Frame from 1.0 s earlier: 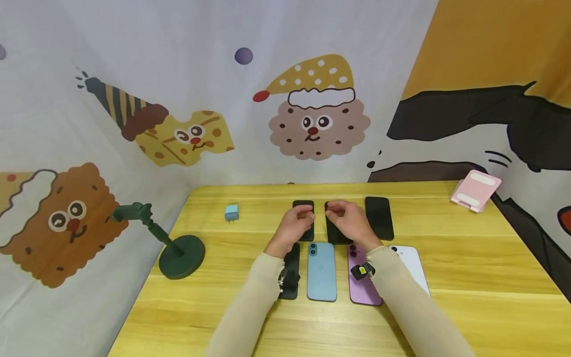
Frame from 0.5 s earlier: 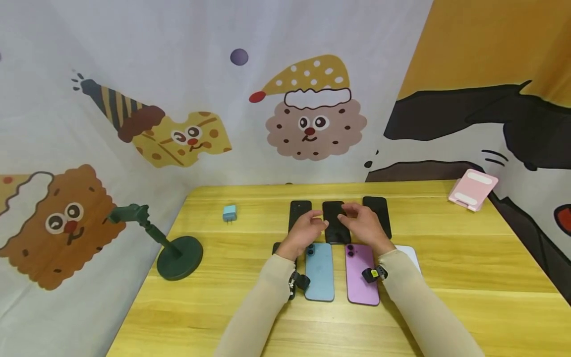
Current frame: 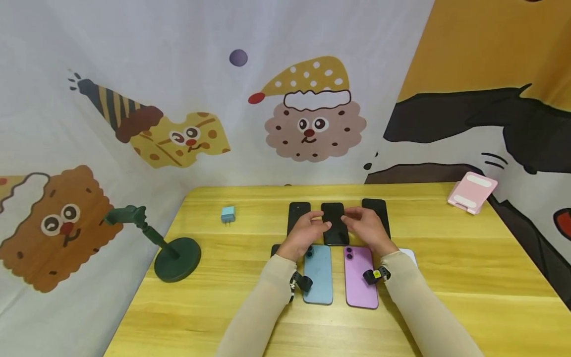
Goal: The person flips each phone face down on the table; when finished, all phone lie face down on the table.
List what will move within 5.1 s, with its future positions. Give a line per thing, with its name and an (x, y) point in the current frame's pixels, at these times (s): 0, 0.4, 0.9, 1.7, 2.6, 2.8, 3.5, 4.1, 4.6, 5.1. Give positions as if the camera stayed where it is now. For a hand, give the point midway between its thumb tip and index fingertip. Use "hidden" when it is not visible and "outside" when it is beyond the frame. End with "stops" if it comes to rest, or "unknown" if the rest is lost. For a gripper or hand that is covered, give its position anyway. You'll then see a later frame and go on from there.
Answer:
left hand: (329, 218) (324, 216) (332, 217) (335, 215) (325, 213) (325, 214) (326, 215) (342, 217) (367, 223) (371, 224)
right hand: (345, 214) (342, 216) (335, 212) (341, 209) (345, 208) (347, 210) (346, 218) (357, 210) (383, 210) (387, 214)

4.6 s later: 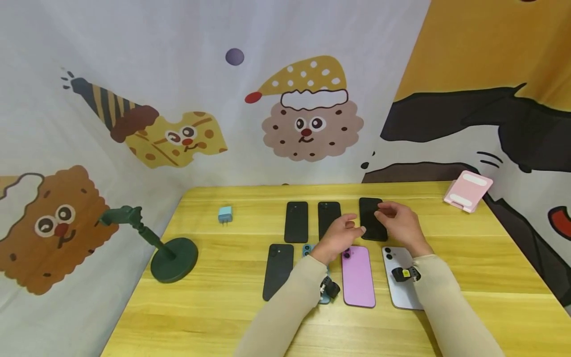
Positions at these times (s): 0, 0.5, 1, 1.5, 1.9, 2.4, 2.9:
left hand: (364, 222) (368, 223) (365, 221) (366, 224) (374, 221) (380, 225) (366, 219)

